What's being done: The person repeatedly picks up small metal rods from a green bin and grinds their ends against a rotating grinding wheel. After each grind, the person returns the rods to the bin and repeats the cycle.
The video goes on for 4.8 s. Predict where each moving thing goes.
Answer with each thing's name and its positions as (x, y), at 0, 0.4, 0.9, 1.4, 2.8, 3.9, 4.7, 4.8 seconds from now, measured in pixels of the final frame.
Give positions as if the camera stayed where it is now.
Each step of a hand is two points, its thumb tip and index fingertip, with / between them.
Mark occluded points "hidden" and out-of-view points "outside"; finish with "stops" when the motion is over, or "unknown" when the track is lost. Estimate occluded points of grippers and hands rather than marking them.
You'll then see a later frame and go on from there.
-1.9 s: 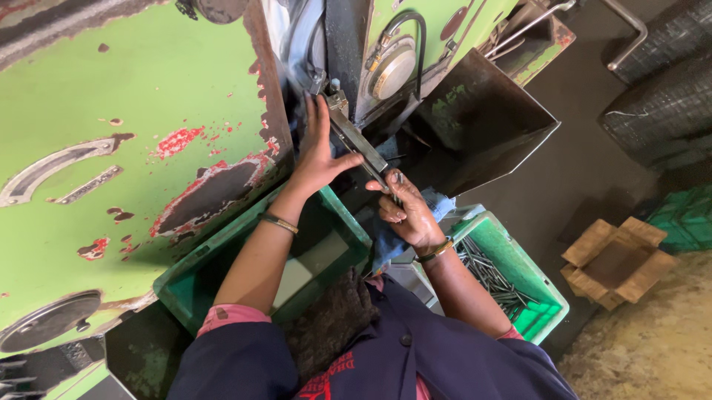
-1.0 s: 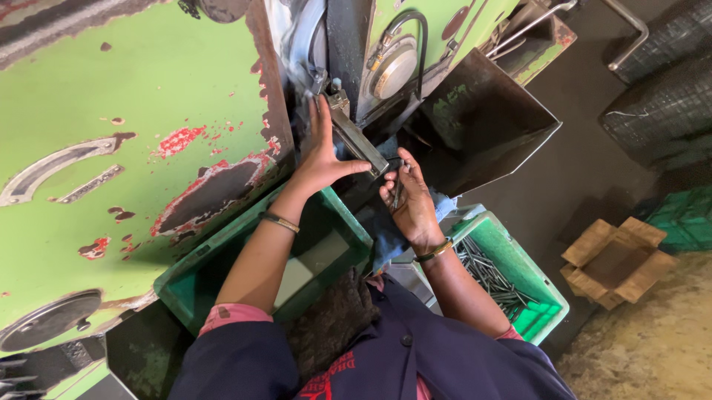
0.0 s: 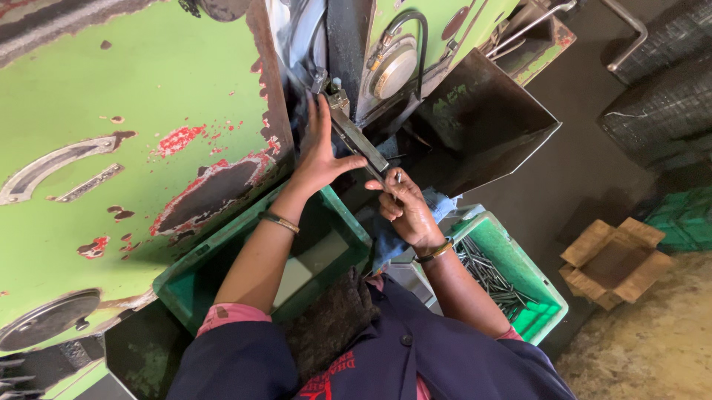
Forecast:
left hand: (364, 163)/(318, 95) (352, 143)/(319, 96) (369, 168)/(319, 94) (354, 144)/(319, 94) (367, 167)/(318, 93) (344, 133)/(323, 98) (474, 226)/(493, 216) (468, 219)/(495, 214)
right hand: (393, 178)/(394, 182) (406, 167)/(396, 166) (406, 169)/(400, 152) (417, 168)/(405, 167) (400, 173)/(391, 181) (400, 177)/(393, 179) (507, 254)/(502, 252) (484, 259)/(483, 254)

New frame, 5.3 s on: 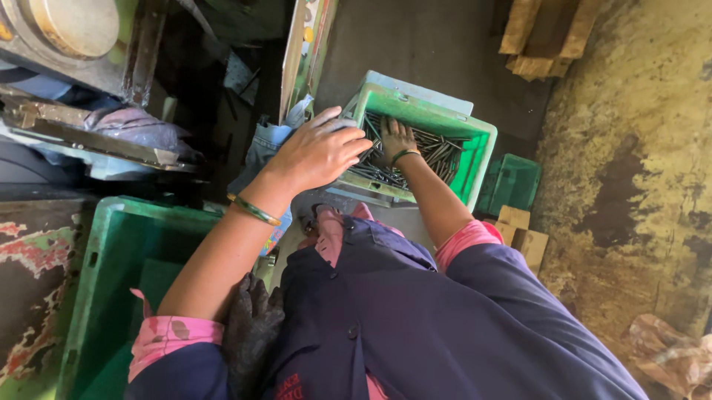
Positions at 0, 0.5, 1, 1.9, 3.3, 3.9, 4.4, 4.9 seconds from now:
bunch of small metal rods: hidden hidden hidden (402, 153) (355, 152) (254, 138) (255, 144) (260, 139)
left hand: (359, 161)/(369, 144) (359, 158)/(366, 145) (364, 156)/(372, 143) (361, 152)/(369, 139) (141, 75)/(137, 64) (119, 123)/(53, 106) (163, 130)/(48, 105) (179, 139)/(43, 109)
right hand: (375, 162)/(385, 116) (381, 159)/(392, 124) (388, 151)/(393, 128) (392, 161)/(388, 160) (353, 142)/(326, 114) (237, 124)/(237, 125) (238, 135)/(234, 130) (237, 123)/(232, 114)

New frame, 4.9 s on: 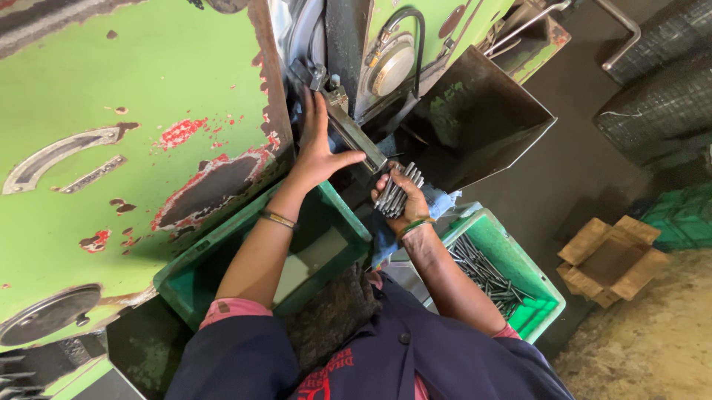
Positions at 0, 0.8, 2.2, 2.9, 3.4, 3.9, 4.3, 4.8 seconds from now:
left hand: (362, 155)/(315, 90) (341, 131)/(314, 91) (346, 132)/(317, 89) (358, 146)/(317, 89) (367, 161)/(316, 91) (353, 139)/(318, 90) (344, 130)/(316, 91) (357, 150)/(315, 90)

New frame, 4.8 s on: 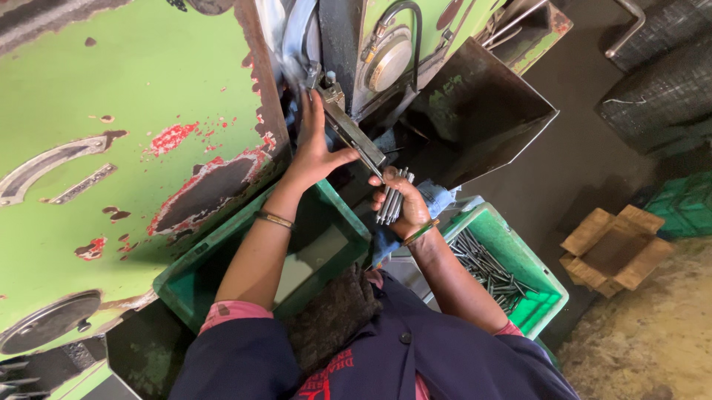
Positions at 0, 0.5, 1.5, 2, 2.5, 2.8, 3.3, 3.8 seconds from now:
left hand: (354, 149)/(310, 90) (358, 148)/(312, 91) (341, 130)/(311, 91) (346, 145)/(309, 90) (352, 150)/(310, 91) (359, 157)/(310, 92) (361, 159)/(311, 93) (342, 131)/(312, 90)
right hand: (389, 179)/(390, 176) (393, 174)/(391, 167) (394, 170)/(391, 164) (390, 174)/(387, 174) (389, 173)/(385, 173) (390, 176)/(387, 174) (395, 172)/(391, 162) (406, 172)/(398, 169)

